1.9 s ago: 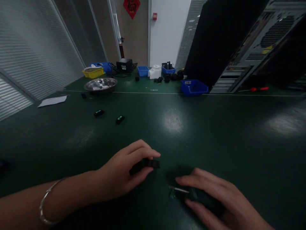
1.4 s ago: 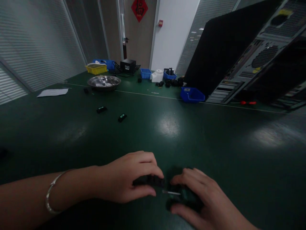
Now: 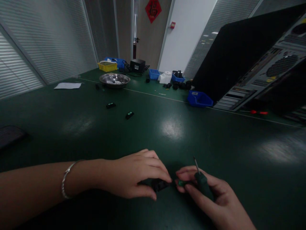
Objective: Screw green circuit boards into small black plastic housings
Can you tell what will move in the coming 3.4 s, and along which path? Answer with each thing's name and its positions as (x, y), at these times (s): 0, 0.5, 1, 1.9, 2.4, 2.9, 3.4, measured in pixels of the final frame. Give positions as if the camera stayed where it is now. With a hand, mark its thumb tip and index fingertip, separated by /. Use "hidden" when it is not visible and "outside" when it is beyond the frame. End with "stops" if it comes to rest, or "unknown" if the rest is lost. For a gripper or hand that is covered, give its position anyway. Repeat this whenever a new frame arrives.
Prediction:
green-handled screwdriver: (203, 183) (199, 184) (194, 194) (183, 198) (191, 222) (220, 199) hidden
small black plastic housing: (160, 185) (160, 186) (165, 196) (162, 202) (162, 198) (160, 176) (119, 108)
small green circuit board: (181, 183) (178, 187) (171, 198) hidden hidden (161, 175) (122, 105)
left hand: (159, 203)/(176, 186) (159, 204)/(174, 187) (165, 217)/(173, 187) (164, 226)/(179, 182) (165, 226)/(180, 179) (161, 194)/(173, 170) (124, 110)/(126, 104)
right hand: (183, 185)/(177, 182) (179, 187)/(176, 187) (176, 196)/(175, 199) (171, 196)/(164, 192) (186, 219)/(166, 208) (201, 196)/(191, 188) unknown

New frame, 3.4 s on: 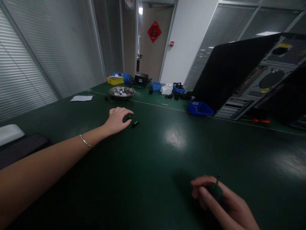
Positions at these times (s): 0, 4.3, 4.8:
small black plastic housing: (136, 123) (160, 169) (163, 173)
small green circuit board: (136, 123) (164, 169) (166, 166)
left hand: (132, 120)/(134, 115) (159, 171)/(164, 166) (159, 176)/(168, 165)

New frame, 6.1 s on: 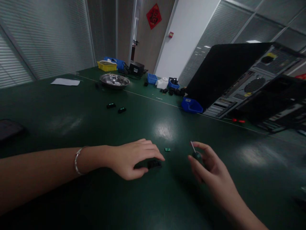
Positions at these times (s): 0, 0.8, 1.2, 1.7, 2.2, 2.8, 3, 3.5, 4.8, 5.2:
green-handled screwdriver: (197, 157) (186, 157) (179, 166) (180, 167) (176, 165) (180, 162) (185, 163) (179, 169) (176, 175) (176, 175)
small black plastic housing: (154, 164) (154, 167) (158, 178) (158, 175) stops
small green circuit board: (167, 149) hidden hidden (160, 160) (159, 160) (164, 156) (168, 155) (169, 159) (162, 173) (161, 172)
left hand: (146, 173)/(165, 164) (147, 172)/(165, 169) (152, 177)/(162, 173) (154, 175)/(159, 172) (156, 161)/(160, 159) (162, 155)/(163, 157) (166, 156)/(165, 157) (168, 162)/(167, 164) (159, 174)/(158, 172) (158, 174)/(158, 172)
right hand: (189, 154)/(189, 149) (179, 155)/(177, 155) (168, 164)/(166, 165) (169, 164)/(166, 164) (166, 163)/(163, 162) (171, 159)/(167, 158) (175, 159)/(173, 158) (169, 168)/(170, 162) (165, 180)/(159, 170) (165, 180)/(160, 170)

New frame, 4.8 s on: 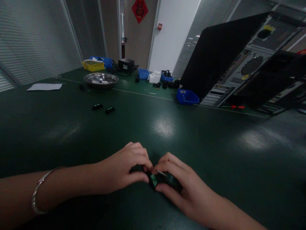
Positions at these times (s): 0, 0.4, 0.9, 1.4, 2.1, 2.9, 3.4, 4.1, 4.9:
green-handled screwdriver: (171, 180) (171, 179) (175, 174) (174, 176) (174, 176) (165, 161) (164, 165) (161, 169) (161, 168)
small black plastic housing: (153, 181) (152, 180) (134, 128) (118, 114) stops
small black plastic housing: (97, 107) (97, 107) (97, 107) (97, 105) (96, 102) (145, 160) (145, 164) (146, 169) (147, 168)
small green circuit board: (153, 180) (152, 179) (135, 126) (120, 112) stops
small green circuit board: (97, 105) (97, 105) (97, 105) (97, 104) (97, 101) (146, 160) (146, 163) (147, 168) (148, 167)
left hand: (151, 180)/(151, 178) (150, 180)/(150, 177) (132, 131)/(133, 128) (122, 117)/(117, 115) (105, 105)/(103, 103) (146, 167)/(150, 160) (147, 170)/(152, 163) (150, 176)/(155, 169) (151, 175)/(153, 169)
right hand: (159, 186)/(150, 176) (158, 187)/(151, 177) (163, 178)/(156, 171) (163, 178)/(156, 175) (163, 181)/(156, 173) (169, 165)/(156, 158) (166, 167)/(154, 161) (165, 171)/(152, 165) (164, 171)/(151, 164)

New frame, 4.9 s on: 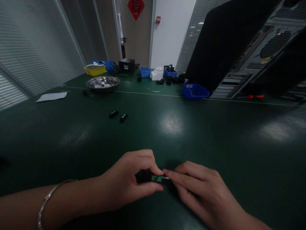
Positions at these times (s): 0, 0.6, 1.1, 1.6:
green-handled screwdriver: (172, 180) (178, 174) (182, 177) (180, 179)
small black plastic housing: (155, 179) (152, 169) (153, 173) (149, 175)
small green circuit board: (156, 179) (153, 168) (152, 171) (150, 174)
left hand: (161, 189)/(162, 181) (154, 175)/(157, 170) (146, 162)/(155, 171) (162, 179)/(151, 170)
right hand: (176, 183)/(160, 175) (179, 177)/(164, 171) (179, 178)/(165, 173) (177, 179)/(164, 175)

